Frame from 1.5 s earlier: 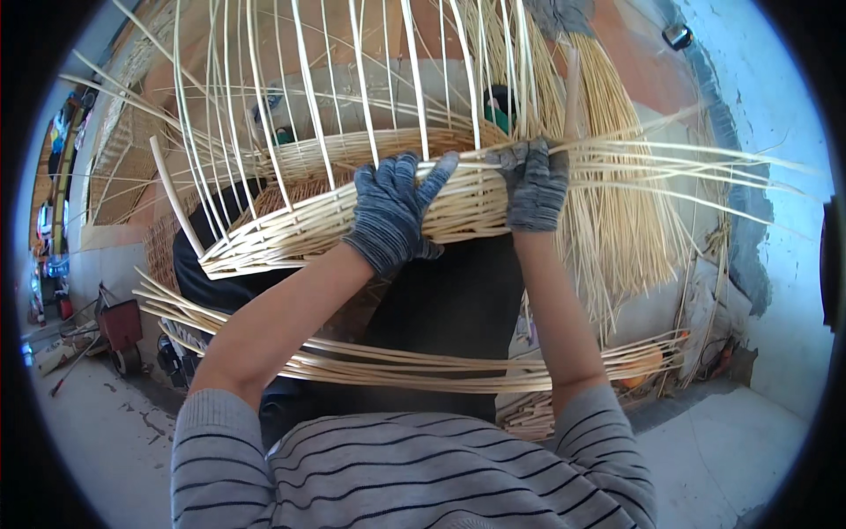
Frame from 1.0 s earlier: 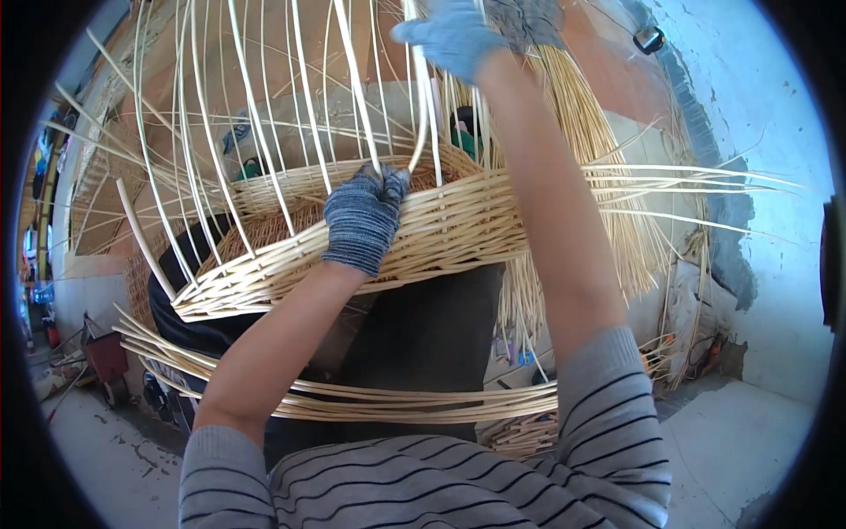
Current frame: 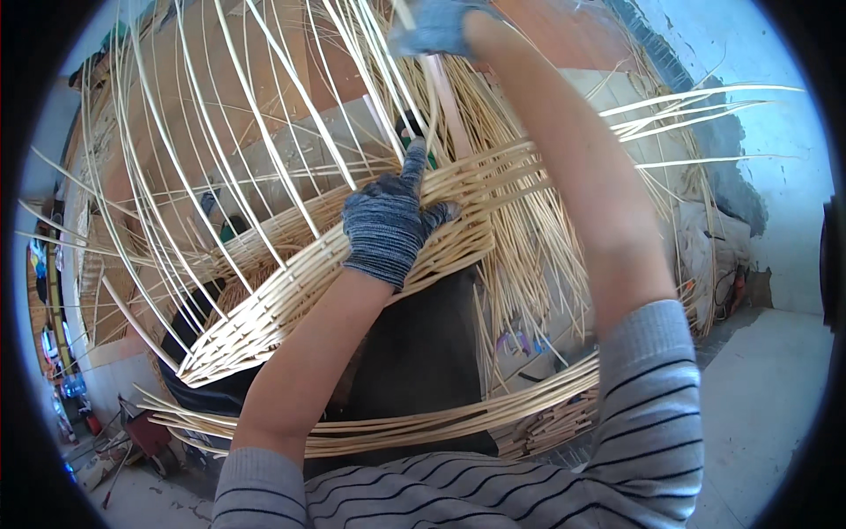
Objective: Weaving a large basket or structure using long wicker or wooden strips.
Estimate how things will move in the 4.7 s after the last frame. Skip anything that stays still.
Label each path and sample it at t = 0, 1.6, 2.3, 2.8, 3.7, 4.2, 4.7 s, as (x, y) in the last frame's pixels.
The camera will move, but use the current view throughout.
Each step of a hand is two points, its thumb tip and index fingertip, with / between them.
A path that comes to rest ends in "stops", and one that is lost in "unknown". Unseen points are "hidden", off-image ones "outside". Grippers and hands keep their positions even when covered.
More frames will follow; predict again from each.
unfinished wicker basket: (324, 238) (326, 237) (271, 276) (165, 400) hidden hidden (151, 364)
long wicker strip: (427, 73) (259, 209) hidden hidden hidden hidden hidden
left hand: (448, 210)/(413, 153) (316, 171)/(335, 176) (144, 311)/(150, 307) (99, 413)/(102, 357) unknown
right hand: (451, 48)/(457, 49) (453, 157)/(455, 142) (389, 171)/(402, 132) (212, 382)/(238, 353) unknown

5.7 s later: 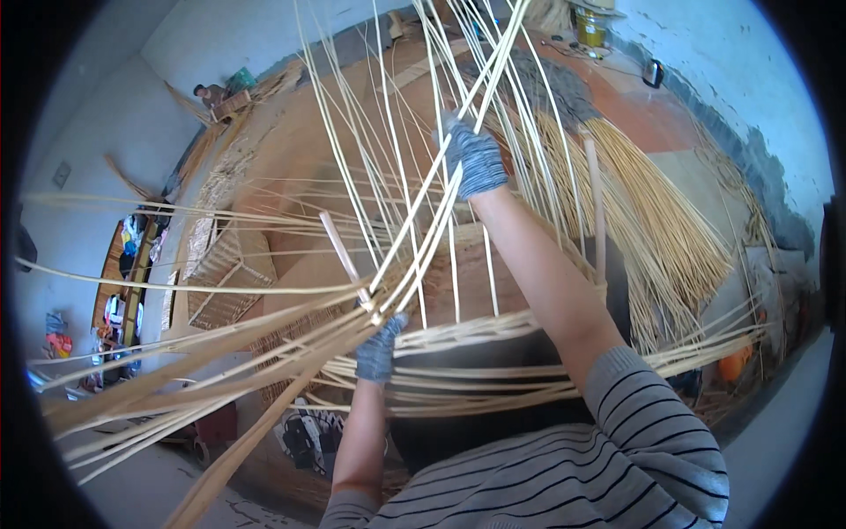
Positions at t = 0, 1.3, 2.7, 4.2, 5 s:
unfinished wicker basket: (469, 278) (500, 269) (494, 284) stops
long wicker strip: hidden hidden hidden (601, 324) (630, 293)
left hand: (403, 318)/(384, 301) (486, 350)/(463, 329) (548, 326)/(551, 283) (492, 380)/(498, 360) (521, 286)/(525, 258)
right hand: (446, 131)/(443, 129) (592, 267)/(591, 218) (588, 255)/(583, 256) (593, 334)/(582, 340) (652, 286)/(639, 287)

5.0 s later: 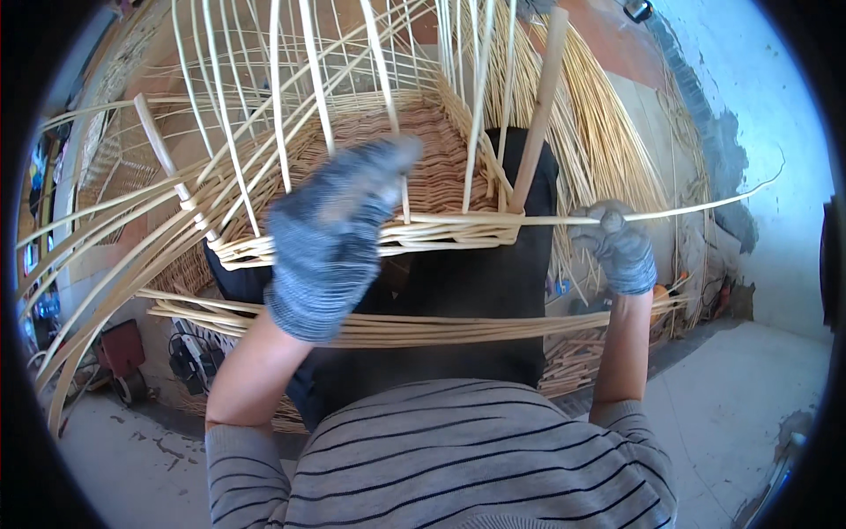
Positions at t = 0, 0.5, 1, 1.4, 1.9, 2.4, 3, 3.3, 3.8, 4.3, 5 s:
unfinished wicker basket: (377, 165) (385, 168) (393, 156) (424, 167) (409, 179) (407, 167) (392, 174) (368, 175) (361, 170) (378, 165) (385, 169)
long wicker strip: (588, 220) (610, 217) (515, 27) (603, 179) (608, 170) (615, 165) (638, 265) (622, 343) (231, 214) (499, 57) hidden
left hand: (415, 176)/(429, 127) (486, 211)/(482, 192) (482, 193)/(468, 194) (503, 224)/(477, 136) (466, 238)/(487, 193) (500, 237)/(503, 179) (505, 235)/(515, 176) (544, 243)/(538, 194) (319, 209)/(356, 231) (568, 27)/(545, 23) (396, 246)/(383, 193)
right hand: (615, 218)/(592, 209) (600, 217)/(581, 211) outside (616, 191)/(613, 183) (513, 228)/(531, 175) (558, 154)/(554, 148) (604, 231)/(570, 225) (573, 239)/(580, 198) (511, 163)/(501, 153) (483, 178)/(494, 161) (472, 242)/(510, 165)

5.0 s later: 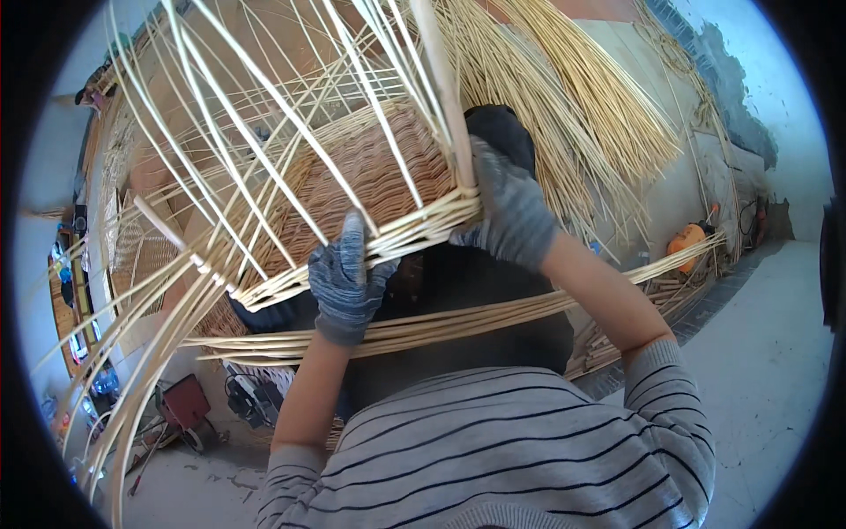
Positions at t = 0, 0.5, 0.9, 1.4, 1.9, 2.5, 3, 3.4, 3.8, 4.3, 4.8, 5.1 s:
unfinished wicker basket: (357, 192) (340, 192) (340, 192) (340, 192) (340, 192) (340, 192) (340, 192) (340, 192) (340, 192) (341, 189) (324, 200) (345, 193)
bundle of long wicker strips: (443, 327) (443, 327) (363, 328) (351, 357) (368, 366) (407, 373) (427, 336) (489, 297) (434, 333) stops
long wicker strip: hidden hidden hidden hidden hidden (438, 352) (373, 89) outside (474, 230) (564, 181) (536, 124) (583, 87)
left hand: (386, 258)/(351, 217) (303, 296)/(299, 284) (240, 335)/(248, 324) (254, 382)/(229, 337) (262, 366)/(249, 342) (287, 358)/(273, 346) (155, 312)/(151, 281) (148, 375)/(183, 379) (368, 340)/(388, 354) (314, 195)/(321, 196) (329, 208)/(322, 186) (410, 217)/(393, 213)
right hand: (446, 239)/(462, 154) (437, 283)/(427, 238) (435, 338)/(415, 312) (401, 371)/(369, 333) (322, 374)/(303, 352) (340, 357)/(351, 351) (438, 325)/(427, 283) (424, 308)/(415, 292) (447, 331)/(418, 285) (527, 181)/(523, 169) (479, 163)/(475, 150) (510, 124)/(514, 112)

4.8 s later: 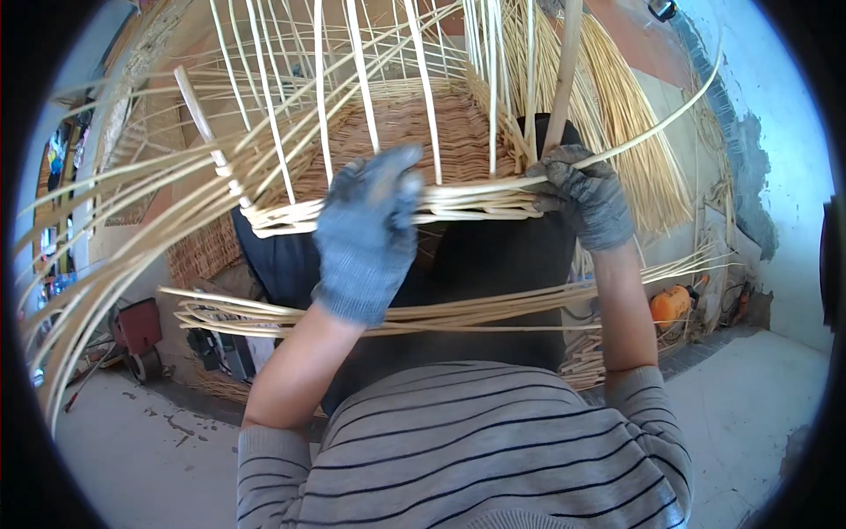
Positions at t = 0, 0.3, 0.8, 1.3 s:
long wicker strip: (615, 151) (666, 137) (481, 20) (657, 176)
left hand: (430, 150)/(424, 127) (470, 193)/(449, 184) (457, 155)/(429, 175) (497, 171)/(454, 181)
right hand: (556, 166)/(551, 153) (601, 143)/(604, 134) (450, 25)/outside (636, 156)/(616, 153)

